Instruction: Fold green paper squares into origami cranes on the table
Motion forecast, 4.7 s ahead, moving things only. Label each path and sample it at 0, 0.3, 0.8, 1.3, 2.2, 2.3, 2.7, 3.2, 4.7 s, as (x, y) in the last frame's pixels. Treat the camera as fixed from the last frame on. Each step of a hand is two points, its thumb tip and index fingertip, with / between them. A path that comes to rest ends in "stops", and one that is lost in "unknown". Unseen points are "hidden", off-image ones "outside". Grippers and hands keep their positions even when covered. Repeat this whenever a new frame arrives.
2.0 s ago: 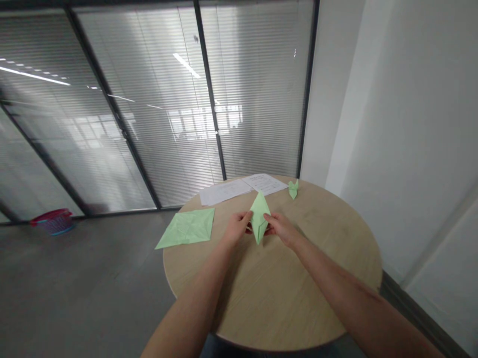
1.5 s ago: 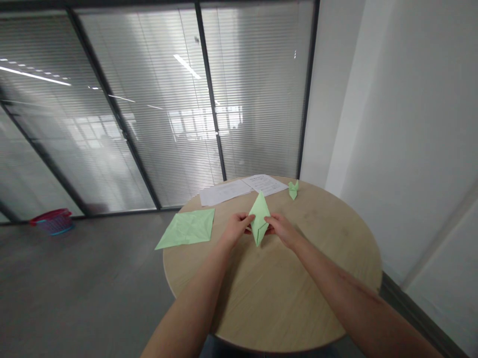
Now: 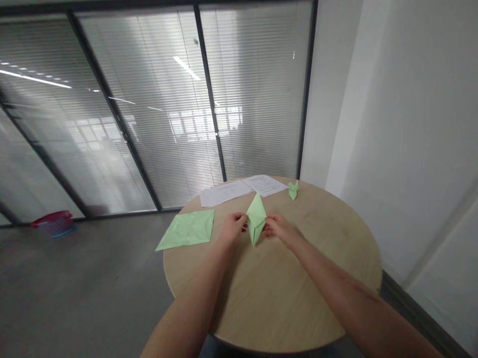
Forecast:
left hand: (247, 218)/(249, 223) (249, 217)/(250, 221) (251, 218)/(253, 212) (249, 214)/(250, 216) (248, 220)/(252, 211) (249, 218)/(253, 210) (255, 223)/(255, 210) (253, 227)/(255, 209) (249, 216)/(251, 207)
right hand: (264, 221)/(259, 222) (264, 219)/(260, 221) (264, 216)/(260, 217) (262, 219)/(257, 213) (261, 221)/(261, 212) stops

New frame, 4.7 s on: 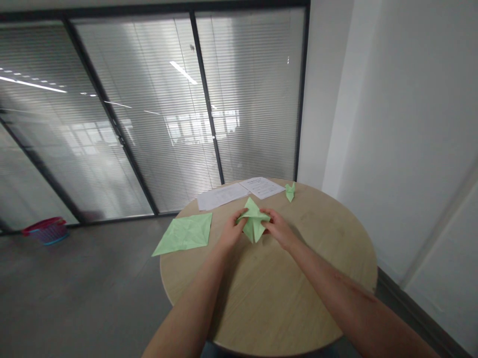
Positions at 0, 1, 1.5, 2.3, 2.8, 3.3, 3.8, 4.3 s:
left hand: (247, 219)/(249, 210) (245, 224)/(253, 214) (240, 210)/(249, 215) (249, 221)/(255, 218) (244, 220)/(250, 216) (239, 210)/(251, 215) (248, 213)/(251, 219) (246, 213)/(245, 222)
right hand: (261, 222)/(260, 212) (260, 223)/(258, 217) (262, 215)/(258, 222) (262, 216)/(259, 219) (260, 223)/(255, 216) (261, 218)/(256, 219) (258, 218)/(255, 218) (266, 212)/(253, 219)

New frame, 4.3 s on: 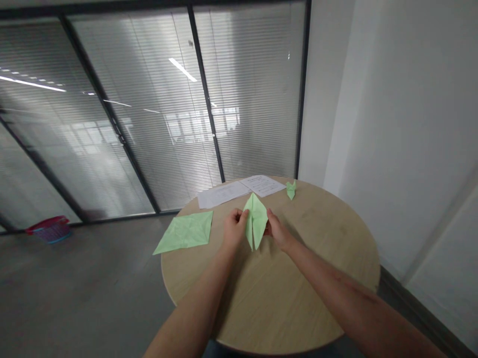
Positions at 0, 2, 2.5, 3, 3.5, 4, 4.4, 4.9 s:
partly folded green origami paper: (255, 220) (252, 224) (252, 227) (252, 223) (253, 224) (253, 228) (250, 235) (252, 238)
left hand: (247, 211)/(245, 220) (247, 216)/(239, 199) (242, 214)/(239, 212) (233, 204)/(232, 202) (250, 211)/(251, 208) (244, 208)/(249, 213) (238, 207)/(244, 213) (227, 204)/(238, 206)
right hand: (267, 210)/(254, 217) (255, 234)/(255, 211) (258, 238)/(257, 210) (258, 234)/(258, 208) (258, 235)/(257, 208) (255, 220)/(250, 224) (248, 232)/(248, 238) (249, 236)/(249, 240)

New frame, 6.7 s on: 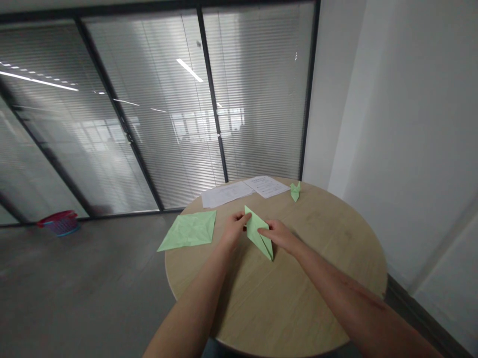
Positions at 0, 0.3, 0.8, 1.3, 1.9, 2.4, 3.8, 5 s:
partly folded green origami paper: (258, 233) (257, 229) (260, 218) (253, 218) (256, 223) (258, 230) (256, 222) (261, 220)
left hand: (252, 214)/(252, 219) (249, 211)/(249, 213) (260, 214)/(265, 216) (243, 208)/(253, 209) (252, 213)/(252, 217) (247, 210)/(249, 216) (256, 220)/(258, 222) (257, 219)/(250, 219)
right hand: (258, 230)/(257, 232) (258, 229)/(258, 229) (268, 221)/(262, 215) (262, 220)/(263, 207) (261, 222)/(262, 219) (257, 230)/(257, 233) (262, 221)/(262, 216) (262, 221)/(264, 219)

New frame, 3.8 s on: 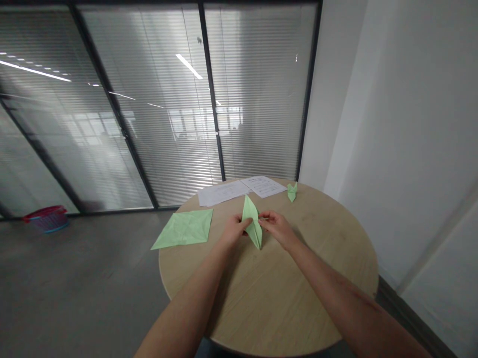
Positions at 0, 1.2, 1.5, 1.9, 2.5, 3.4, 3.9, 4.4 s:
left hand: (252, 220)/(254, 222) (254, 219)/(247, 219) (255, 220)/(246, 221) (255, 217)/(253, 223) (251, 219)/(245, 220) (251, 217)/(256, 216) (253, 218)/(247, 209) (257, 220)/(255, 224)
right hand: (259, 222)/(258, 216) (258, 221)/(260, 219) (258, 222)/(261, 222) (258, 221)/(261, 220) (258, 220)/(259, 221) (260, 219)/(261, 219) (259, 220)/(256, 218) (256, 224)/(254, 225)

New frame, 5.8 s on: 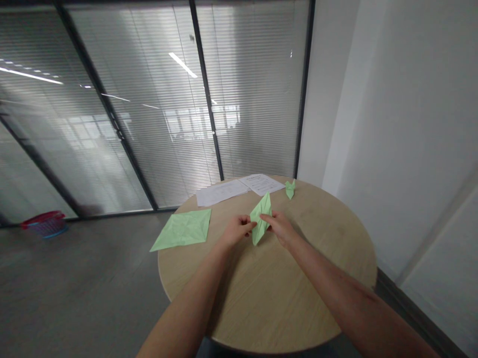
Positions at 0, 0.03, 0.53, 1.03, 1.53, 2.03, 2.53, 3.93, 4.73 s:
partly folded green origami paper: (261, 219) (261, 219) (263, 218) (256, 227) (253, 229) (251, 225) (256, 213) (252, 219) (253, 219)
left hand: (258, 224)/(253, 229) (258, 224)/(253, 230) (259, 228)/(256, 233) (258, 222)/(259, 223) (256, 219)/(256, 224) (252, 216)/(251, 219) (249, 211)/(248, 212) (257, 217)/(257, 220) (256, 216)/(257, 220)

